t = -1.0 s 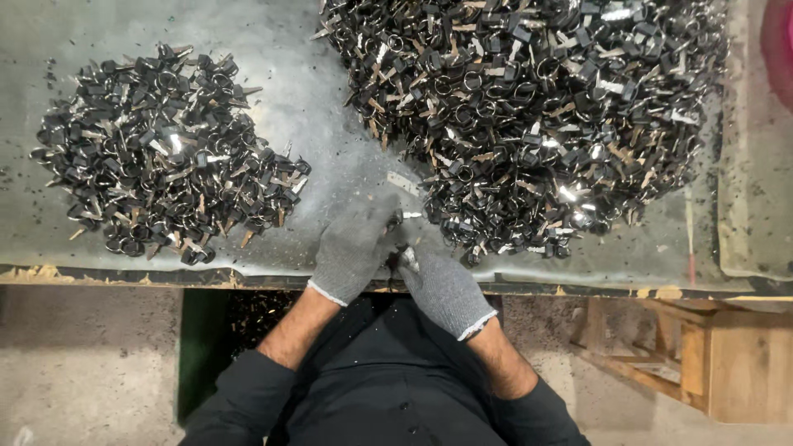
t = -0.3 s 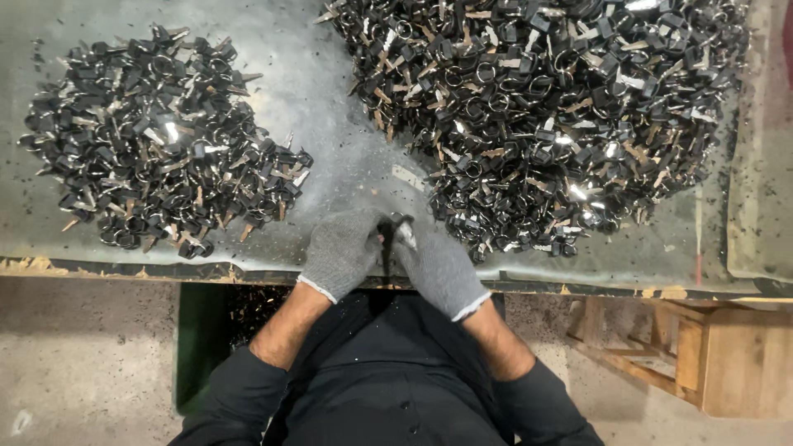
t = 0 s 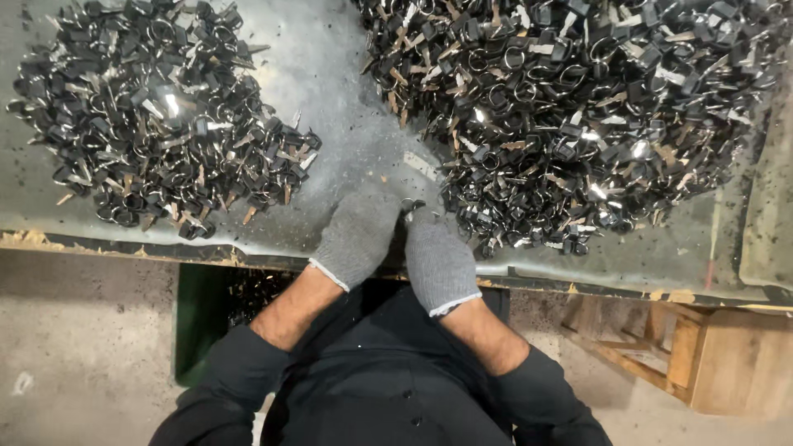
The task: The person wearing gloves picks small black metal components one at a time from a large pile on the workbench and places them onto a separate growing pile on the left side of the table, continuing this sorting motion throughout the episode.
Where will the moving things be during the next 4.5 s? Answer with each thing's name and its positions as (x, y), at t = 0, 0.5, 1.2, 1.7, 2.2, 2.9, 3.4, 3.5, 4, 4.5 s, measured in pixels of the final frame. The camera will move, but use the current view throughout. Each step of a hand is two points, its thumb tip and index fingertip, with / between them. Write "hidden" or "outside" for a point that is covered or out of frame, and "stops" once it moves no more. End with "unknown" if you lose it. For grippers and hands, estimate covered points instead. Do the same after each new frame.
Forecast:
black-headed keys on a ring: (411, 207) (408, 210) (404, 203) (395, 201) (404, 208) (406, 219) stops
left hand: (389, 220)/(392, 209) (392, 221)/(393, 205) (389, 219)/(392, 209) (385, 225)/(400, 207) (390, 226)/(406, 207) (385, 233)/(384, 234) (393, 237)/(385, 235) (393, 237)/(384, 237) (390, 235)/(392, 224) (395, 236)/(391, 233)
right hand: (417, 231)/(427, 217) (416, 241)/(423, 230) (417, 226)/(429, 206) (412, 238)/(422, 223) (416, 242)/(422, 229) (420, 248)/(425, 240) (414, 241)/(426, 223) (420, 234)/(434, 215) (421, 255)/(431, 235) (414, 241)/(434, 211)

